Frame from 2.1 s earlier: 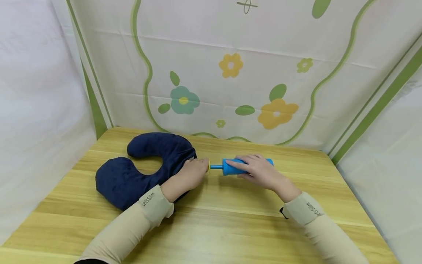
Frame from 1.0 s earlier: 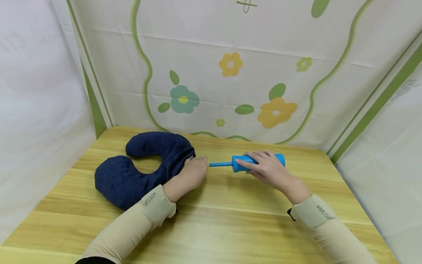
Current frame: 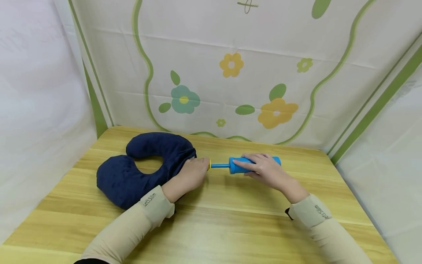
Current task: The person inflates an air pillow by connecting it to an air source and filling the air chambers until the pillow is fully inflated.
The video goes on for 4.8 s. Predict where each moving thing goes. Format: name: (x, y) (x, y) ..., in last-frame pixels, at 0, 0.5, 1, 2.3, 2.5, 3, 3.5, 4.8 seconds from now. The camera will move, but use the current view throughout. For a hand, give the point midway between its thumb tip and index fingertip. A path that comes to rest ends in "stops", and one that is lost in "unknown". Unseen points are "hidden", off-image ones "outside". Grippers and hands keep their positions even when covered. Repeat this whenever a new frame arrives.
blue hand pump with yellow nozzle: (241, 165) (259, 166) (242, 165) (252, 166) (254, 166) (233, 165) (230, 166) (241, 165)
right hand: (241, 171) (262, 170) (241, 170) (256, 169) (257, 170) (230, 170) (227, 171) (239, 169)

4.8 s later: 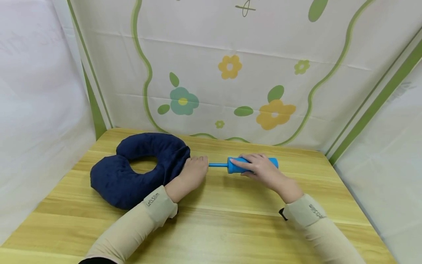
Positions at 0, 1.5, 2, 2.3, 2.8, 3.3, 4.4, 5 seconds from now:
blue hand pump with yellow nozzle: (239, 165) (255, 167) (238, 166) (225, 166) (237, 166) (258, 167) (224, 167) (244, 165)
right hand: (238, 170) (259, 169) (236, 171) (221, 171) (237, 172) (261, 171) (220, 172) (246, 169)

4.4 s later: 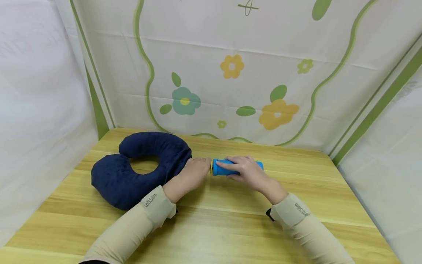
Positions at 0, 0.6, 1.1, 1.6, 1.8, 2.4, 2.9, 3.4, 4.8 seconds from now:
blue hand pump with yellow nozzle: (227, 167) (247, 165) (253, 165) (233, 165) (226, 164) (242, 164) (260, 164) (243, 162) (257, 160)
right hand: (223, 172) (249, 170) (257, 169) (230, 168) (223, 168) (244, 168) (264, 167) (243, 166) (261, 162)

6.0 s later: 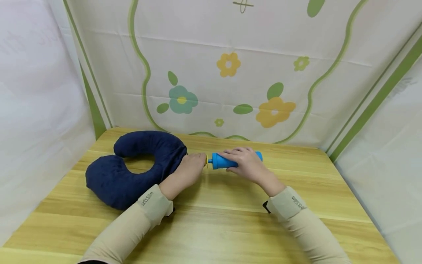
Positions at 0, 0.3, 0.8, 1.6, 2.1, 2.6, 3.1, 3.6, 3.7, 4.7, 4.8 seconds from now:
blue hand pump with yellow nozzle: (226, 160) (238, 159) (253, 159) (223, 159) (233, 159) (244, 160) (226, 160) (228, 157) (232, 157) (223, 157) (224, 157)
right hand: (223, 163) (239, 163) (257, 162) (219, 164) (232, 163) (245, 163) (222, 163) (226, 161) (232, 161) (218, 161) (220, 161)

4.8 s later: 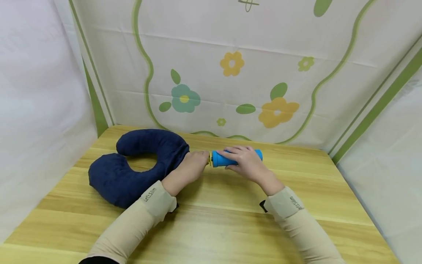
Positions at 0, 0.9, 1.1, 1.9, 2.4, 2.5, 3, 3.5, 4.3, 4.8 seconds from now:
blue hand pump with yellow nozzle: (226, 158) (237, 159) (230, 159) (238, 159) (235, 159) (230, 159) (227, 159) (241, 158) (226, 157) (243, 157)
right hand: (222, 162) (236, 163) (227, 163) (238, 162) (233, 162) (228, 162) (224, 162) (241, 161) (222, 162) (243, 160)

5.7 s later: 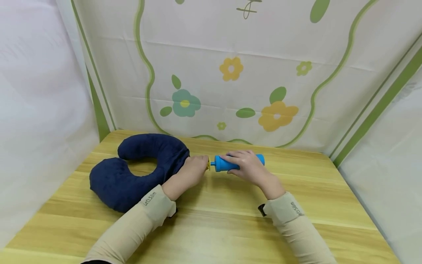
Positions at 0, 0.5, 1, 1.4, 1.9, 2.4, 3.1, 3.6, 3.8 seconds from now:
left hand: (205, 169) (205, 168) (205, 167) (205, 166) (194, 162) (190, 167) (183, 161) (183, 159) (182, 158)
right hand: (225, 166) (219, 166) (216, 167) (215, 169) (215, 170) (222, 168) stops

